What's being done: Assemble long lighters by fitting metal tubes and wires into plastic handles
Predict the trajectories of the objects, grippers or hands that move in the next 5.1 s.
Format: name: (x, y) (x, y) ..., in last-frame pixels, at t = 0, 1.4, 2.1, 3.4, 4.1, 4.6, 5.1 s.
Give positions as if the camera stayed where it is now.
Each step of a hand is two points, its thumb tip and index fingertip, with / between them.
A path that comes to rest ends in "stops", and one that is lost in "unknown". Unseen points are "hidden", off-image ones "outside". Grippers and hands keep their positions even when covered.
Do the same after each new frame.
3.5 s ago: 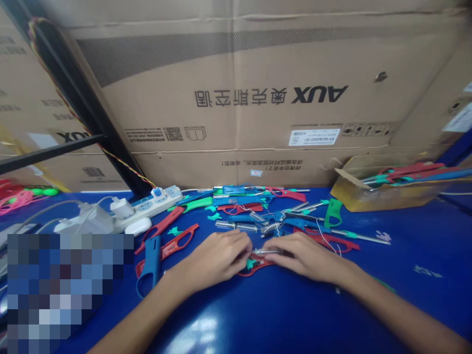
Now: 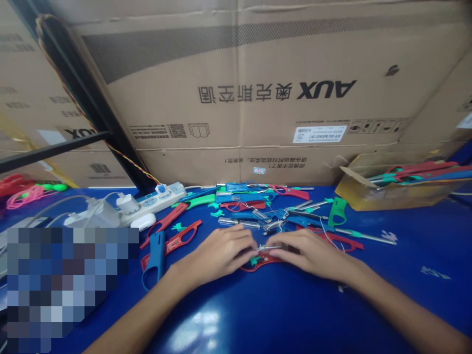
clear lighter fuel tank: (278, 248) (279, 251) (278, 255) (282, 252) (285, 253) stops
left hand: (258, 253)/(256, 255) (248, 253)/(249, 256) (249, 254)/(251, 252) (240, 249)/(236, 251) (245, 248)/(246, 248) (243, 260)/(247, 254) (244, 255)/(248, 257)
right hand: (272, 254)/(265, 253) (277, 250)/(271, 252) (277, 256)/(272, 255) (284, 247)/(283, 238) stops

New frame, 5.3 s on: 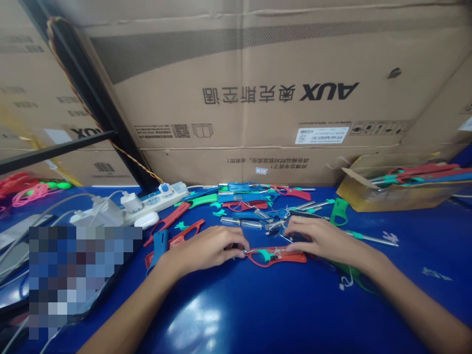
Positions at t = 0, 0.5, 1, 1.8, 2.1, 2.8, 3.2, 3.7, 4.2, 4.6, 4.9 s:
red handle cover shell: (185, 234) (185, 234) (185, 234) (185, 234) (185, 234) (215, 224) (236, 217) (262, 228) (273, 246) stops
left hand: (246, 254)/(250, 257) (248, 255)/(247, 256) (245, 256)/(245, 257) (244, 246)/(241, 246) (245, 250)/(243, 244) (212, 214)/(212, 217) (219, 196)/(227, 193) (239, 212)/(245, 211) (247, 242)/(248, 238) (247, 247)/(243, 244) (248, 249)/(243, 246)
right hand: (286, 247)/(284, 240) (285, 248)/(285, 241) (285, 248)/(284, 242) (283, 246)/(281, 248) (283, 245)/(280, 247) (286, 238)/(281, 243) (285, 240)/(274, 226) (281, 249)/(270, 230) (297, 251)/(286, 242) (298, 255)/(287, 246) (293, 257)/(286, 245)

